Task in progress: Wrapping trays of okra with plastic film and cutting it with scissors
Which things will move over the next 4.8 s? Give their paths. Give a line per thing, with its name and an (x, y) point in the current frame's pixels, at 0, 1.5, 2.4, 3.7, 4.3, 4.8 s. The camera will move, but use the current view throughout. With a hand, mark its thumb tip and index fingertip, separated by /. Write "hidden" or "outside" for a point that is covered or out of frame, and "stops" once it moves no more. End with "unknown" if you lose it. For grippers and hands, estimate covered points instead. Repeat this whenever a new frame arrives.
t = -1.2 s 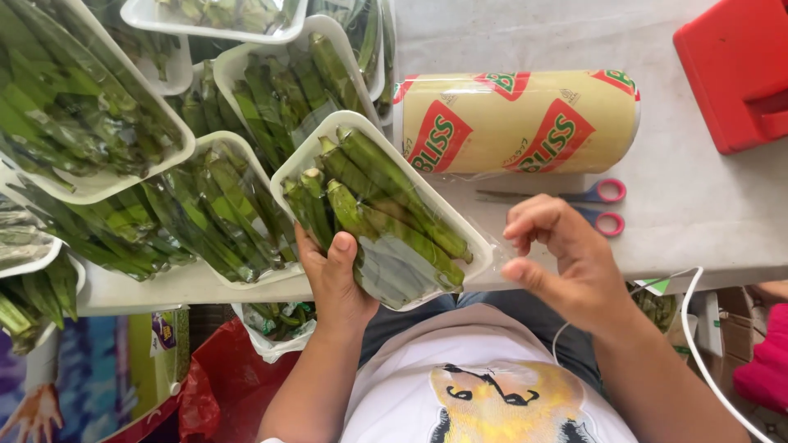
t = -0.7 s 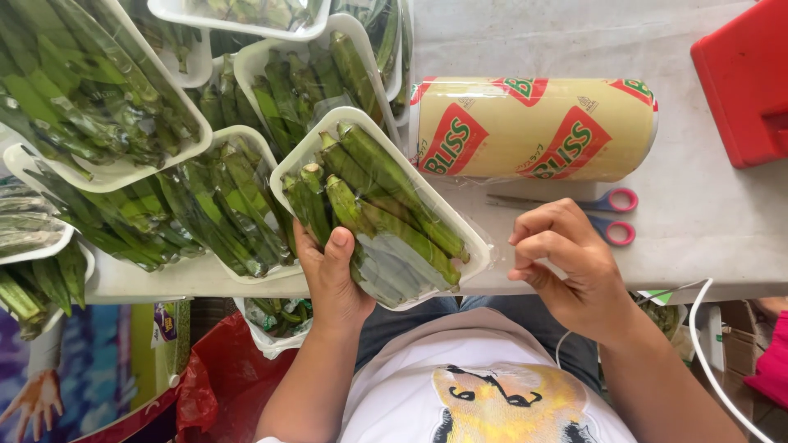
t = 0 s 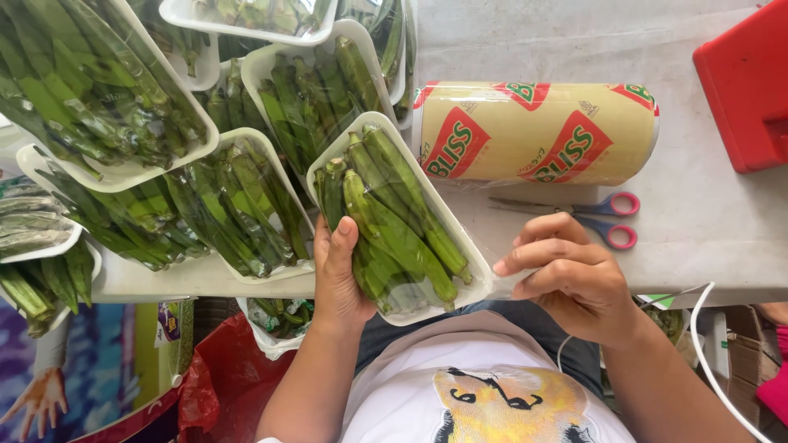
white tray of okra wrapped in plastic film: (398, 219) (378, 218) (375, 218) (372, 235) (378, 245) (380, 248)
left hand: (342, 223)/(346, 200) (348, 236)/(307, 194) (349, 241)/(304, 204) (385, 277)/(286, 221) (370, 296)/(289, 236) (377, 296)/(313, 215)
right hand: (515, 289)/(515, 297) (499, 251)/(499, 252) (485, 251)/(483, 254) (514, 219)/(502, 245) (518, 213)/(516, 230) (484, 214)/(479, 239)

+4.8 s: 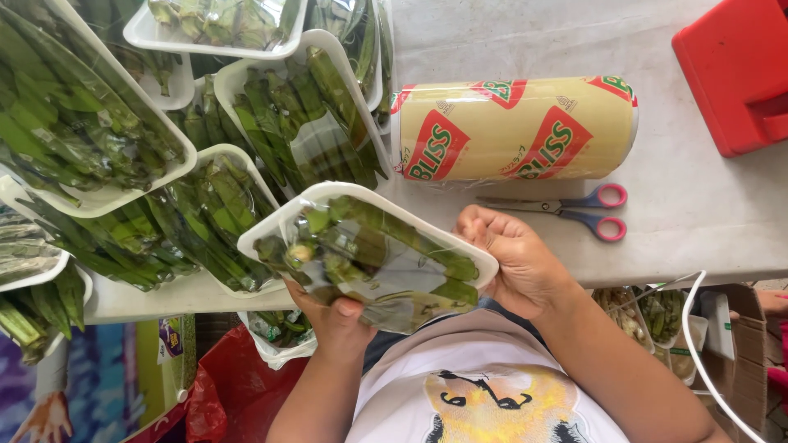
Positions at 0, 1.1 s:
left hand: (363, 306)/(296, 227) (328, 290)/(324, 215)
right hand: (470, 214)/(468, 239) (568, 196)/(568, 206)

